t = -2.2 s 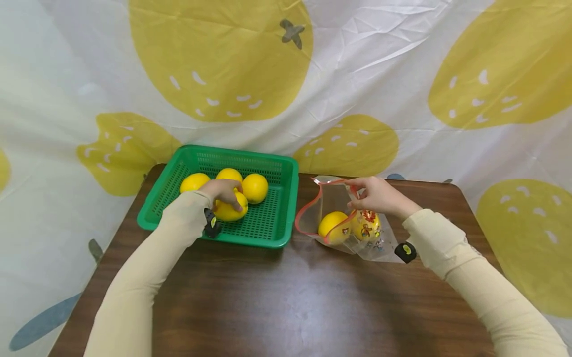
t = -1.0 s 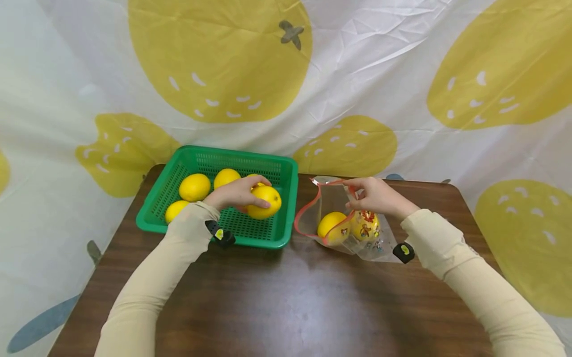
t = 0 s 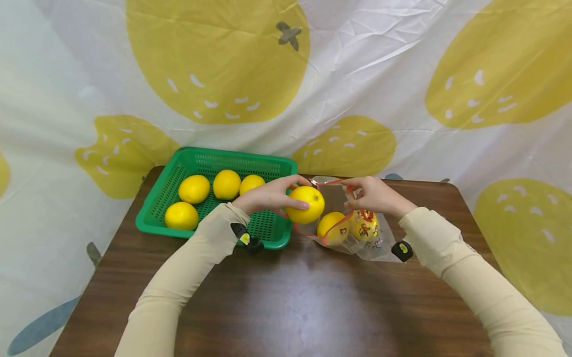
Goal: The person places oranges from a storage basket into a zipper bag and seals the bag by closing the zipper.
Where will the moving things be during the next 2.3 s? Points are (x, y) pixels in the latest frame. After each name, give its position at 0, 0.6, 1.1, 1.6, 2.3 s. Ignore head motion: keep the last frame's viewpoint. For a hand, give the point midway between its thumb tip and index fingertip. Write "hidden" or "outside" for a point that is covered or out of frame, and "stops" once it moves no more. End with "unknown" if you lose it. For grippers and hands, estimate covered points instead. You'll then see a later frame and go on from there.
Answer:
yellow orange: (305, 204) (322, 214) (323, 210) (327, 208) (342, 201)
left hand: (313, 196) (328, 203) (329, 200) stops

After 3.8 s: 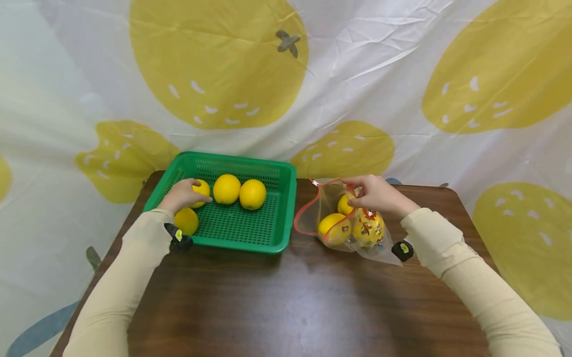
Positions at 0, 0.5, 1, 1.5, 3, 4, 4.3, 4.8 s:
yellow orange: (184, 221) (184, 221) (183, 221) (183, 222) (240, 206) (293, 205) (306, 206) (328, 210)
left hand: (214, 191) (204, 202) (202, 213) (201, 213) (253, 199) (300, 197) (312, 198) (331, 200)

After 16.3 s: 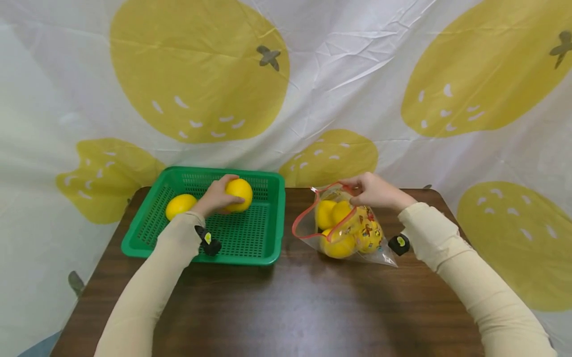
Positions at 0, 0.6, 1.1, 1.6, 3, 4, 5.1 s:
yellow orange: (237, 195) (286, 199) (314, 203) (324, 210) (315, 229) stops
left hand: (248, 188) (293, 192) (320, 196) (330, 202) (308, 200) (207, 187) (199, 199)

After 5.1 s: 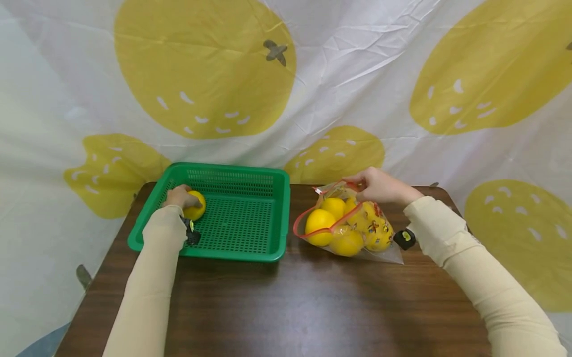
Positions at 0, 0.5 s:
yellow orange: (193, 205) (208, 199)
left hand: (204, 196) (217, 189)

